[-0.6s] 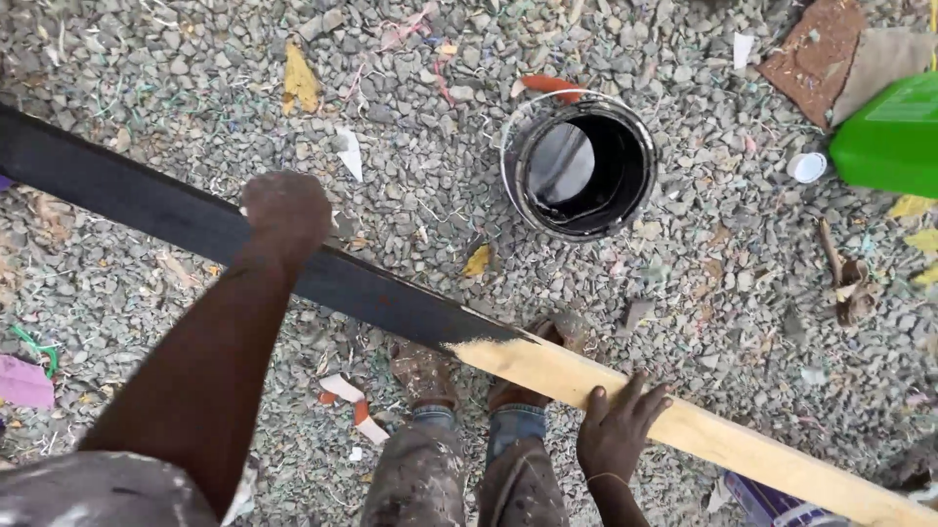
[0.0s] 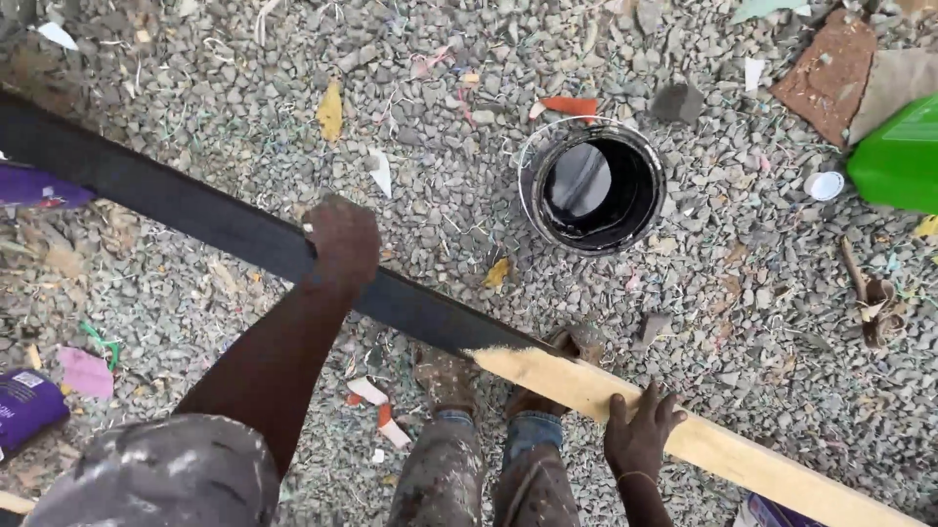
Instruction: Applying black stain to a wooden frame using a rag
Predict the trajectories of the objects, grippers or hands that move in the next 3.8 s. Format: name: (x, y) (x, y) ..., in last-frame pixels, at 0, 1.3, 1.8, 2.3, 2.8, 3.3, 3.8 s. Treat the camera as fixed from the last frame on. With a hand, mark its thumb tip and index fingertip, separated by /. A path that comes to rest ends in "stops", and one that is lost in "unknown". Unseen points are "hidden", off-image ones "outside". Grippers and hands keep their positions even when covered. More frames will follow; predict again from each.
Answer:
stained white rag: (309, 231) (538, 316) (409, 276) (263, 229) (408, 339) (547, 423) (370, 305)
left hand: (369, 242)/(351, 238) (511, 310)/(507, 309) (543, 331)/(539, 332) (282, 261)/(270, 225) (398, 346)/(404, 319) (524, 388)/(525, 381) (357, 322)/(357, 290)
right hand: (621, 399)/(650, 384) (600, 312)/(580, 308) (601, 282)/(578, 288) (573, 295)/(551, 304) (563, 296)/(549, 305) (556, 289)/(541, 292) (605, 243)/(576, 249)

